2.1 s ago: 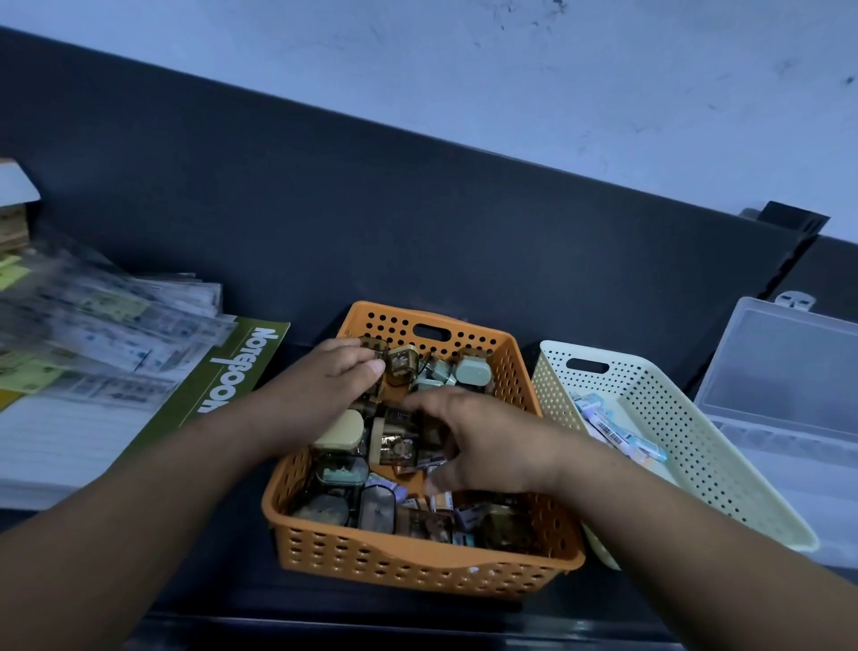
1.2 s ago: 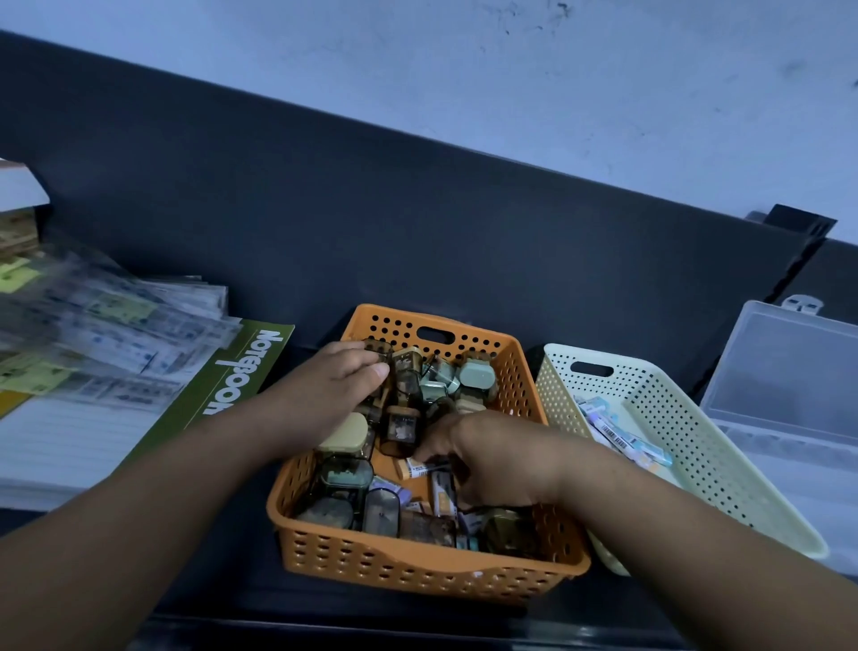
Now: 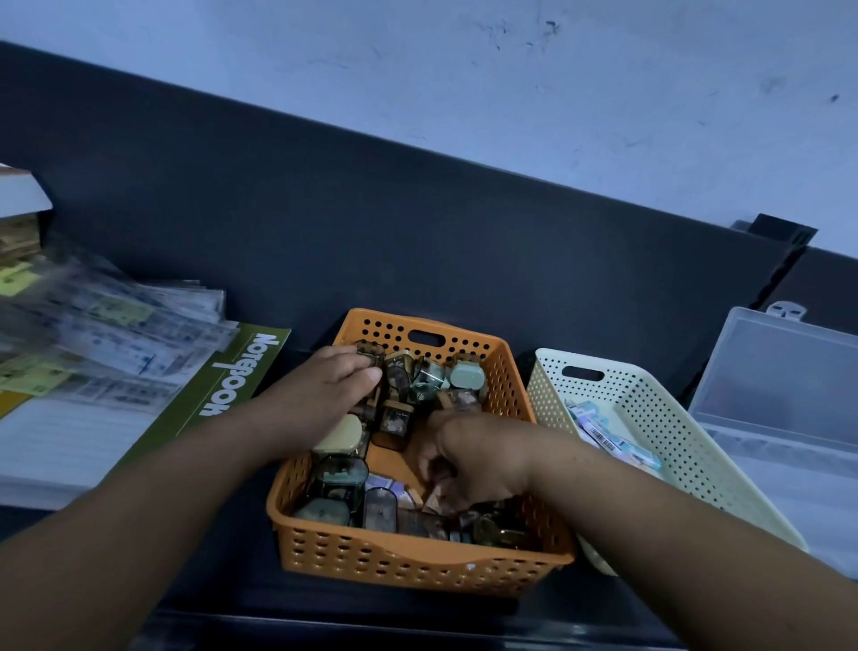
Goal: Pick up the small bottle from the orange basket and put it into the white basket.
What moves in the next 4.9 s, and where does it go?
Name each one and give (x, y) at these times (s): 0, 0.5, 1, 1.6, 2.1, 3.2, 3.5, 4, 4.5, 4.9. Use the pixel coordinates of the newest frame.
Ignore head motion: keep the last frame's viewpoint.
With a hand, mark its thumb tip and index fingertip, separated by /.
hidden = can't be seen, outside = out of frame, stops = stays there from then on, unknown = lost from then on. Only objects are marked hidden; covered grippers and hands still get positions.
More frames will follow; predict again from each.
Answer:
white and orange erasers: (434, 494) (428, 485) (535, 360) hidden hidden hidden hidden hidden hidden hidden
pair of purple and white erasers: (386, 486) (386, 486) (386, 486) (386, 486) (383, 482) (474, 395) (588, 374) hidden hidden hidden
left hand: (379, 365)/(379, 350) (379, 366)/(379, 351) (378, 366)/(378, 352) (380, 368)/(381, 353) (380, 367)/(379, 353) (378, 367)/(379, 352) (385, 359)/(385, 347) (387, 369)/(383, 346) (386, 367)/(376, 336) (378, 365)/(357, 325)
right hand: (442, 504)/(416, 477) (433, 485)/(415, 468) (522, 362)/(528, 355) (426, 448)/(409, 423) (394, 492)/(362, 465) (476, 387)/(476, 397) (596, 374)/(600, 386) (439, 398)/(435, 376) (449, 383)/(440, 375) (447, 376)/(429, 378)

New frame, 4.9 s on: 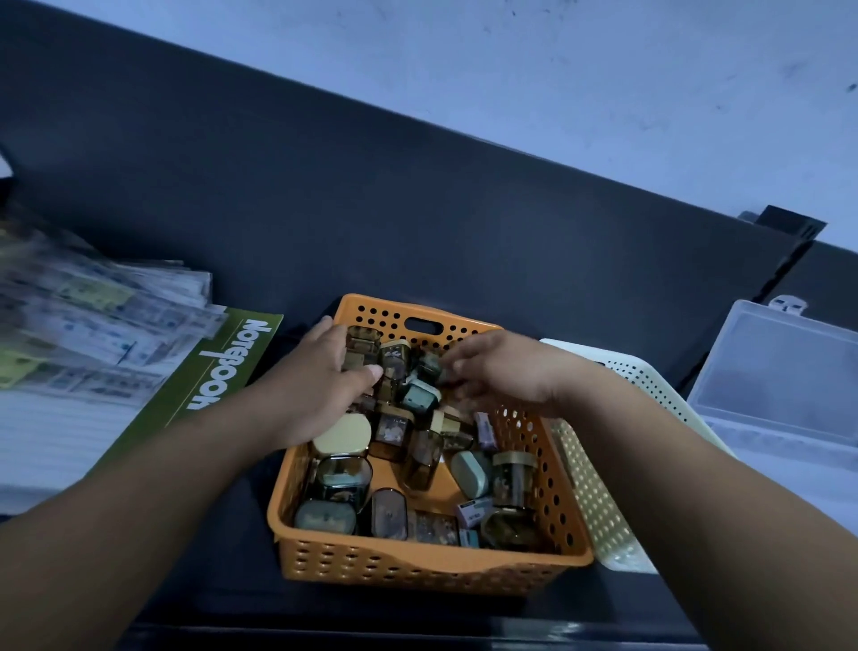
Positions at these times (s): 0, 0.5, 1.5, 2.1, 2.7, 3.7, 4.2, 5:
small purple eraser: (485, 430) (485, 430) (476, 431) (482, 391) hidden hidden hidden hidden
left hand: (382, 357)/(358, 312) (380, 363)/(354, 318) (375, 368)/(359, 328) stops
right hand: (453, 368)/(434, 370) (466, 374)/(448, 375) (483, 426)/(471, 427) (488, 387)/(486, 377) (454, 363)/(422, 350) (473, 368)/(449, 384) (411, 385)/(410, 396) (438, 402)/(432, 401)

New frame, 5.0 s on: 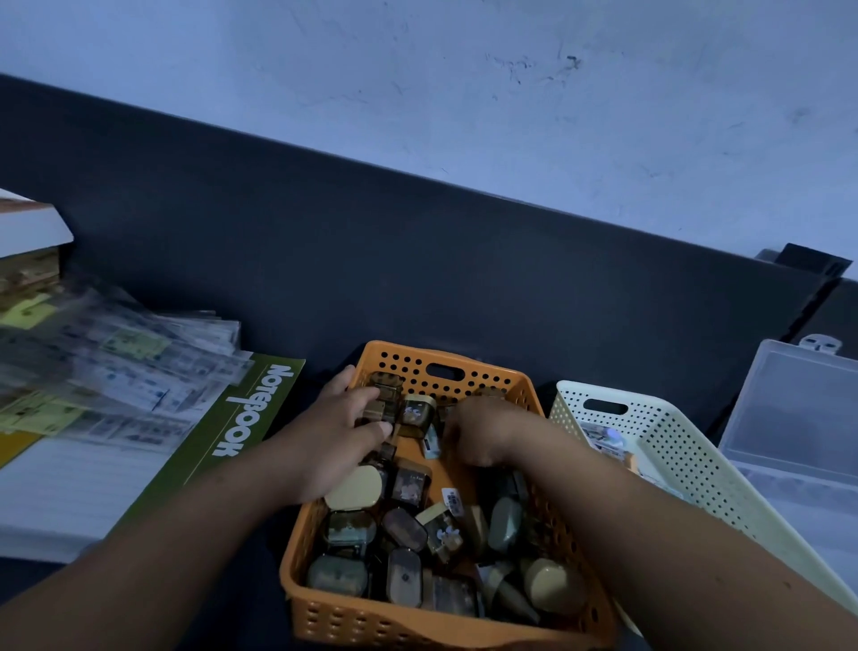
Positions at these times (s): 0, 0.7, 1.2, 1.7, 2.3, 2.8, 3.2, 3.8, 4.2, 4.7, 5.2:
light blue eraser: (432, 442) (434, 426) (577, 404) hidden hidden hidden hidden hidden hidden hidden hidden
lavender eraser: hidden hidden hidden hidden (375, 585) (375, 585) (375, 585) (375, 585) (375, 585) (365, 570) (387, 486)
left hand: (392, 416)/(383, 376) (391, 416)/(382, 376) (391, 417)/(384, 380) (391, 414)/(384, 377) (393, 411)/(385, 376) (391, 411)/(383, 378) (386, 390)/(388, 379) stops
right hand: (454, 449)/(448, 447) (443, 427)/(438, 413) (587, 415)/(584, 398) (470, 492)/(457, 443) (422, 507)/(416, 454) (386, 518)/(389, 485) (360, 536)/(380, 472) (401, 518)/(381, 488) (392, 565)/(368, 534) (380, 570)/(349, 542) (388, 514)/(386, 494)

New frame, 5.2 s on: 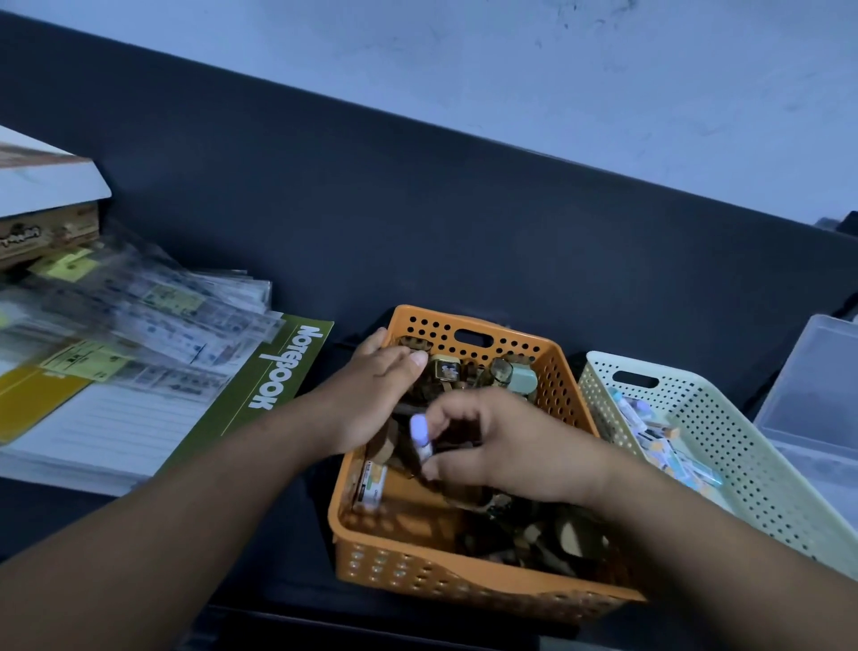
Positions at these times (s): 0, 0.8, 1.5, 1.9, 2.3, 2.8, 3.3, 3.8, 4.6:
white eraser with orange end: (371, 485) (371, 485) (371, 485) (371, 478) (383, 469) (638, 375) hidden hidden hidden
left hand: (426, 348)/(423, 336) (434, 352)/(431, 338) (430, 350)/(425, 339) (427, 349)/(423, 337) (426, 349)/(426, 341) (434, 369)/(420, 339) (425, 381)/(414, 338) stops
right hand: (422, 467)/(420, 448) (605, 375)/(612, 362) (369, 468)/(405, 486) (370, 482)/(374, 447) (387, 464)/(392, 442) (639, 359)/(644, 359) (506, 508)/(482, 435) (498, 475)/(476, 401) (484, 549)/(464, 536)

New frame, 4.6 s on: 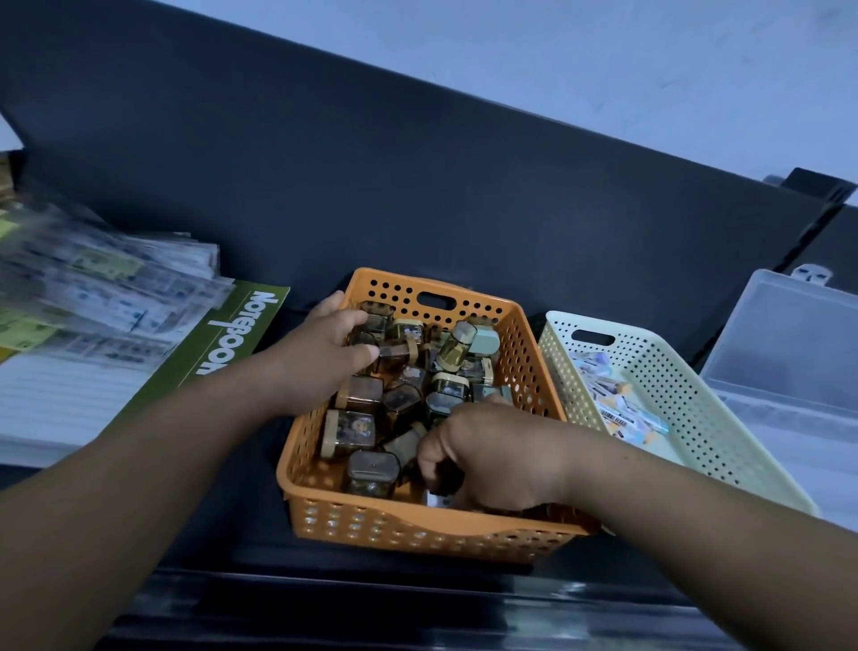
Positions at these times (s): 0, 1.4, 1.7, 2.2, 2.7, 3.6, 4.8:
blue and white wrapped eraser: (437, 499) hidden hidden (430, 500) (598, 349) hidden hidden
right hand: (440, 499)/(420, 489) (426, 493)/(393, 487) (438, 499)/(391, 508) (439, 496)/(414, 488) (595, 348)/(594, 334) (471, 464)/(463, 450) (523, 485)/(466, 481)

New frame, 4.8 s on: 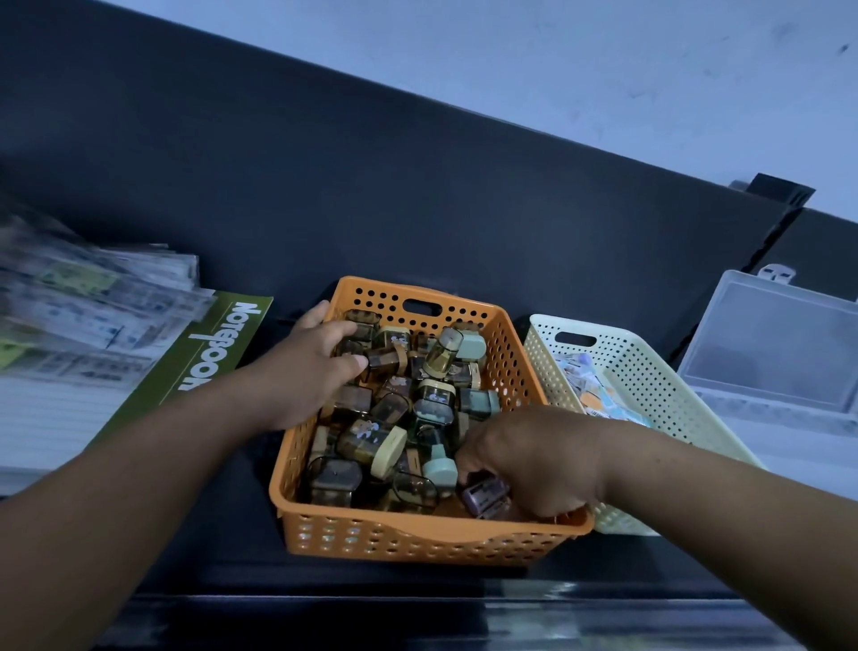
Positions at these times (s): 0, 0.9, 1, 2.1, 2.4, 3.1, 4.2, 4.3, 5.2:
purple wrapped erasers: (485, 497) (479, 506) (476, 505) (636, 421) (636, 421) hidden hidden hidden hidden
left hand: (368, 350)/(361, 312) (367, 350)/(360, 312) (367, 352)/(359, 314) (372, 347)/(360, 307) (367, 339)/(356, 306) (364, 339)/(352, 303) (364, 347)/(353, 303) (364, 347)/(353, 303) (350, 346)/(349, 304)
right hand: (513, 488)/(457, 487) (489, 490)/(473, 488) (490, 493)/(467, 486) (583, 356)/(594, 312) (402, 408)/(368, 374) (437, 353)/(426, 317) (446, 272)/(429, 337) (448, 271)/(434, 326) (385, 350)/(352, 311)

